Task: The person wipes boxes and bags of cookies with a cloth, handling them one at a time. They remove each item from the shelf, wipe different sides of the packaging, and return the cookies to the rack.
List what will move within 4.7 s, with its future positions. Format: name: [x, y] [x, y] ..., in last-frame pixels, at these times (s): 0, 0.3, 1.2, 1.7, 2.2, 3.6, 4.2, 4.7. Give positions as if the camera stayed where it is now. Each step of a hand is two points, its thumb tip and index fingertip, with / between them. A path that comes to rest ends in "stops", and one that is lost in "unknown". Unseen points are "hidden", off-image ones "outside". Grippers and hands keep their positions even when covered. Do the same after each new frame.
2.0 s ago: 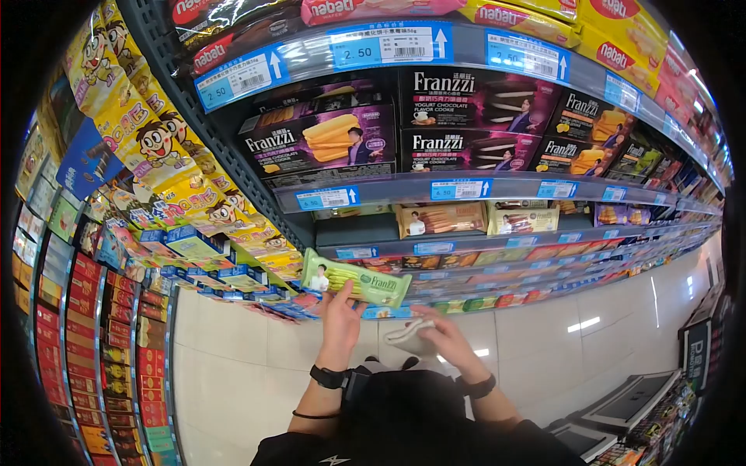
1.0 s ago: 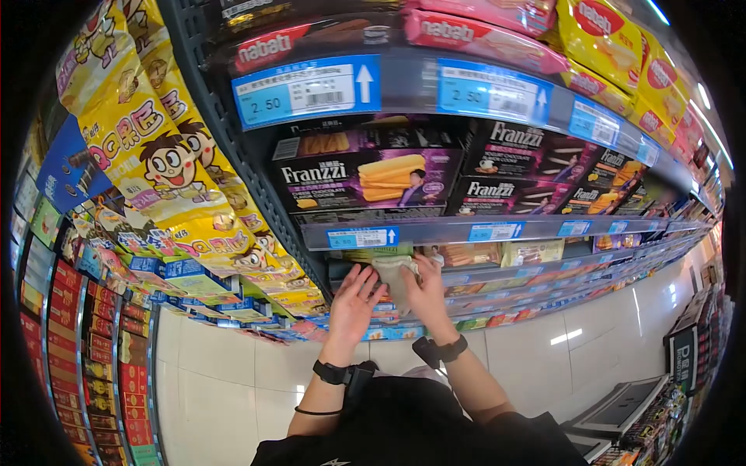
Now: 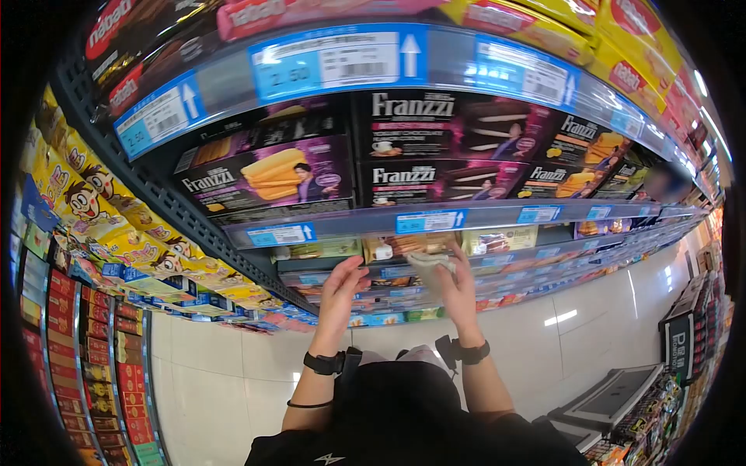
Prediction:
tan Franzzi cookie pack: [410, 245] [416, 245] [405, 272] [424, 293] [419, 301] [427, 304] [415, 302] [405, 309]
folded light grey cloth: [430, 270] [433, 267] [449, 281] [413, 322] [410, 325] [419, 330] [473, 289] [490, 284]
left hand: [355, 270]/[359, 257] [375, 263]/[363, 249] [410, 292]/[385, 260] [419, 319]/[397, 288] [413, 330]/[391, 305] [394, 335]/[393, 311] [405, 324]/[398, 292] [407, 319]/[401, 296]
right hand: [436, 268]/[434, 256] [443, 264]/[440, 256] [466, 273]/[456, 258] [434, 345]/[413, 336] [437, 344]/[416, 338] [451, 349]/[422, 344] [487, 291]/[477, 276] [491, 307]/[486, 285]

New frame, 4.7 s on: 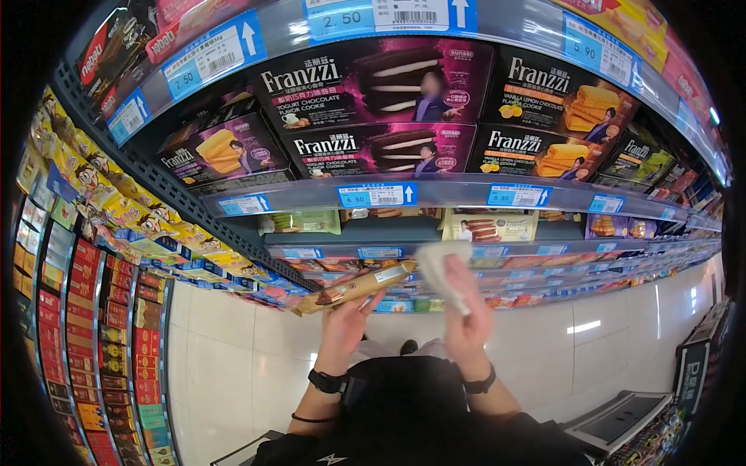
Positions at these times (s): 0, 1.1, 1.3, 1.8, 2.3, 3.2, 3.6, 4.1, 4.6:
tan Franzzi cookie pack: [356, 288] [351, 291] [352, 285] [366, 303] [334, 294] [344, 275] [363, 276] [358, 276] [342, 283]
folded light grey cloth: [444, 271] [385, 288] [378, 292] [391, 290] [379, 285] [364, 267] [356, 274] [363, 274] [365, 272]
left hand: [361, 299]/[360, 275] [365, 303]/[352, 282] [369, 308]/[351, 282] [381, 327]/[384, 307] [351, 309]/[352, 287] [355, 293]/[354, 272] [360, 291]/[358, 268] [357, 286]/[353, 272] [342, 284]/[342, 265]
right hand: [443, 298]/[438, 271] [389, 316]/[376, 293] [383, 324]/[368, 300] [395, 319]/[382, 294] [381, 315]/[368, 288] [362, 302]/[345, 274] [368, 307]/[346, 285] [373, 308]/[351, 289] [370, 303]/[353, 278]

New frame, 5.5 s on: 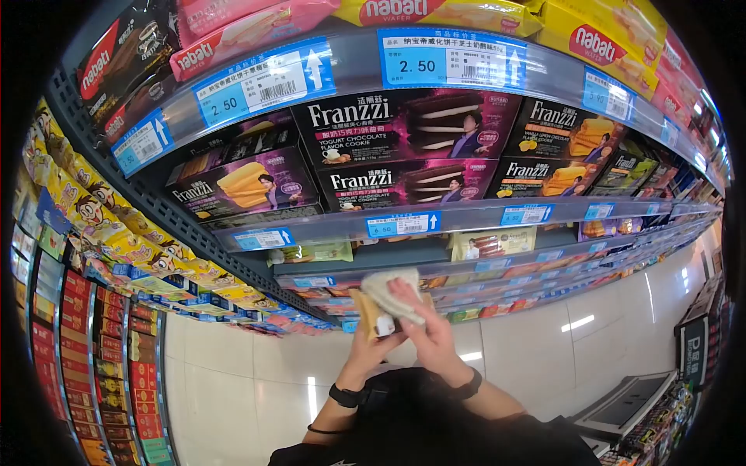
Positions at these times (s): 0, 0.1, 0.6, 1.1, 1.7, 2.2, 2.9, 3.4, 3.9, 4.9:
tan Franzzi cookie pack: [379, 315] [377, 312] [386, 308] [389, 305] [355, 304] [361, 293] [400, 265] [396, 248] [406, 249] [410, 244]
folded light grey cloth: [392, 294] [383, 305] [418, 299] [403, 295] [425, 293] [440, 316] [449, 293] [431, 270] [457, 276] [526, 266]
left hand: [402, 334]/[390, 302] [391, 327]/[375, 297] [394, 325]/[385, 303] [399, 327]/[382, 300] [346, 305]/[344, 281] [361, 298]/[348, 280] [362, 273]/[353, 260] [364, 267]/[350, 250] [377, 270]/[362, 251] [476, 263]/[465, 243]
right hand: [404, 323]/[392, 298] [400, 332]/[381, 312] [428, 309]/[421, 287] [420, 316]/[406, 298] [437, 299]/[434, 282] [455, 308]/[442, 299] [462, 289]/[452, 275] [444, 265]/[436, 255] [471, 272]/[459, 260] [537, 260]/[528, 251]

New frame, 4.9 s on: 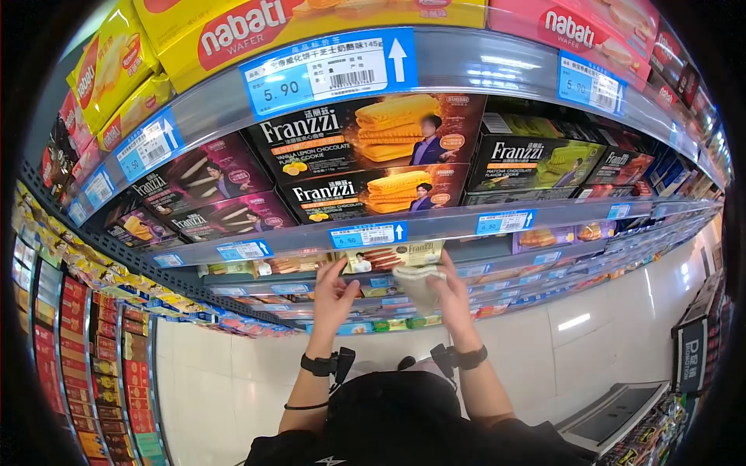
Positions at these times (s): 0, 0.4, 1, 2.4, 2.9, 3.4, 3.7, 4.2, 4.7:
cream Franzzi cookie pack: [388, 257] [375, 292] [359, 337] [376, 349] [379, 349] [376, 350] [375, 353] [371, 358] [373, 359]
folded light grey cloth: [420, 285] [412, 307] [339, 336] [404, 329] [388, 346] [365, 359] [369, 353] [395, 332] [393, 339]
left hand: [355, 281]/[344, 260] [364, 313]/[335, 268] [360, 357]/[358, 331] [397, 368]/[388, 338] [362, 366]/[374, 340] [362, 369]/[376, 347] [361, 364]/[366, 342] [353, 361]/[368, 340] [383, 373]/[361, 328]
right hand: [432, 279]/[426, 269] [428, 295]/[420, 282] [349, 366]/[338, 343] [410, 362]/[394, 347] [399, 379]/[378, 367] [386, 389]/[366, 375] [386, 384]/[367, 368] [399, 357]/[391, 336] [397, 363]/[389, 340]

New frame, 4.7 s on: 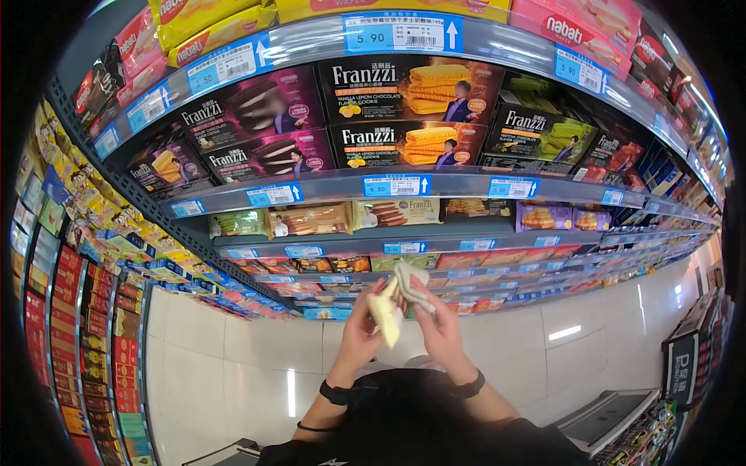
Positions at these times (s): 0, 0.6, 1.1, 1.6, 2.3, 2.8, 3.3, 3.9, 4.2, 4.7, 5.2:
cream Franzzi cookie pack: [388, 312] [383, 299] [378, 303] [400, 303] [405, 314] [347, 292] [356, 290] [355, 292] [375, 287] [402, 282] [430, 267]
folded light grey cloth: [411, 288] [393, 294] [381, 299] [410, 289] [422, 294] [388, 305] [425, 301] [437, 280] [426, 294] [485, 290] [486, 286]
left hand: [398, 325]/[379, 280] [378, 311]/[368, 291] [366, 311]/[363, 300] [395, 315]/[386, 291] [392, 325]/[388, 304] [348, 296]/[340, 277] [346, 300]/[344, 287] [358, 300]/[353, 286] [379, 294]/[370, 278] [404, 288]/[395, 273] [402, 274]/[400, 262]
right hand: [414, 312]/[407, 289] [410, 320]/[401, 297] [400, 330]/[385, 305] [425, 303]/[417, 287] [441, 294]/[425, 287] [406, 322]/[393, 306] [430, 299]/[422, 283] [444, 298]/[440, 278] [433, 308]/[427, 289] [498, 282]/[485, 272] [498, 273]/[483, 262]

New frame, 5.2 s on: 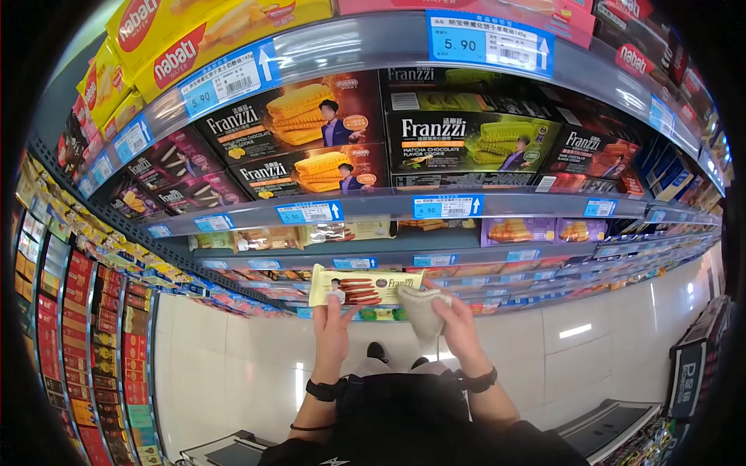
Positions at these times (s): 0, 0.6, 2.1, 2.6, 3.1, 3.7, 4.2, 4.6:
cream Franzzi cookie pack: [367, 288] [345, 246] stops
folded light grey cloth: [423, 312] [381, 271] [459, 255] [458, 252] [459, 252] [462, 251] stops
left hand: [330, 296]/[335, 282] [307, 258]/[299, 244] [411, 257]/[404, 235] [417, 247]/[399, 223] [425, 248]/[407, 221] [423, 250]/[402, 224] stops
right hand: [436, 300]/[425, 285] [391, 261]/[388, 248] [472, 245]/[466, 237] [469, 239]/[464, 236] [471, 240]/[466, 237] [472, 238]/[468, 235] [471, 237]/[467, 231] [476, 236]/[472, 229]

